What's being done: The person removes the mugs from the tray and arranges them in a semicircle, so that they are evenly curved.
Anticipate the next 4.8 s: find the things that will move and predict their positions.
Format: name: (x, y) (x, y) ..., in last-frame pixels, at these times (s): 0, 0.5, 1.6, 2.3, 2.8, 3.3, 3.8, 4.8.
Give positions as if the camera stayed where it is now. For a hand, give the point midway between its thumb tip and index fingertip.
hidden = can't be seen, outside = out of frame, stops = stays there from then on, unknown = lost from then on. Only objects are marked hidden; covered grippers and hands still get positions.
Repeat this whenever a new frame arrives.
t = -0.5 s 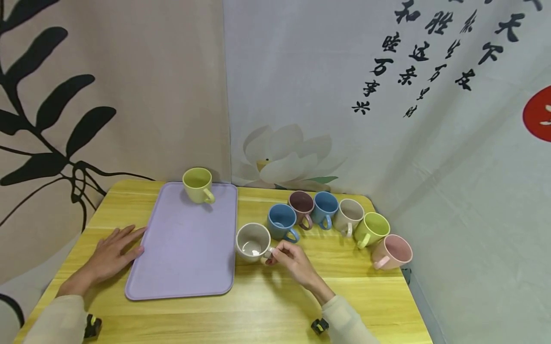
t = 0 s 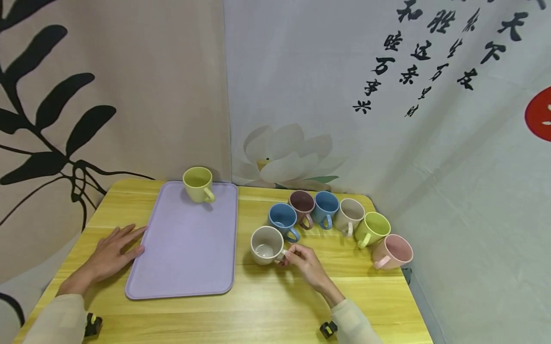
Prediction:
right hand: (280, 256) (286, 256) (287, 251) (294, 235) (262, 226) (222, 213) (215, 201) (203, 195)

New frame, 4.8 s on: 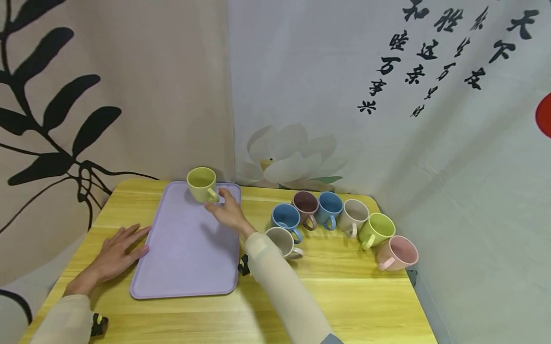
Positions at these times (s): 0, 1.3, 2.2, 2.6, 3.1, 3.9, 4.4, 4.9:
yellow-green mug: (202, 184) (200, 202) (197, 224) (205, 236) (219, 255) (253, 268) (272, 273) (278, 279)
right hand: (207, 195) (206, 215) (212, 240) (222, 253) (240, 268) (274, 277) (292, 277) (297, 279)

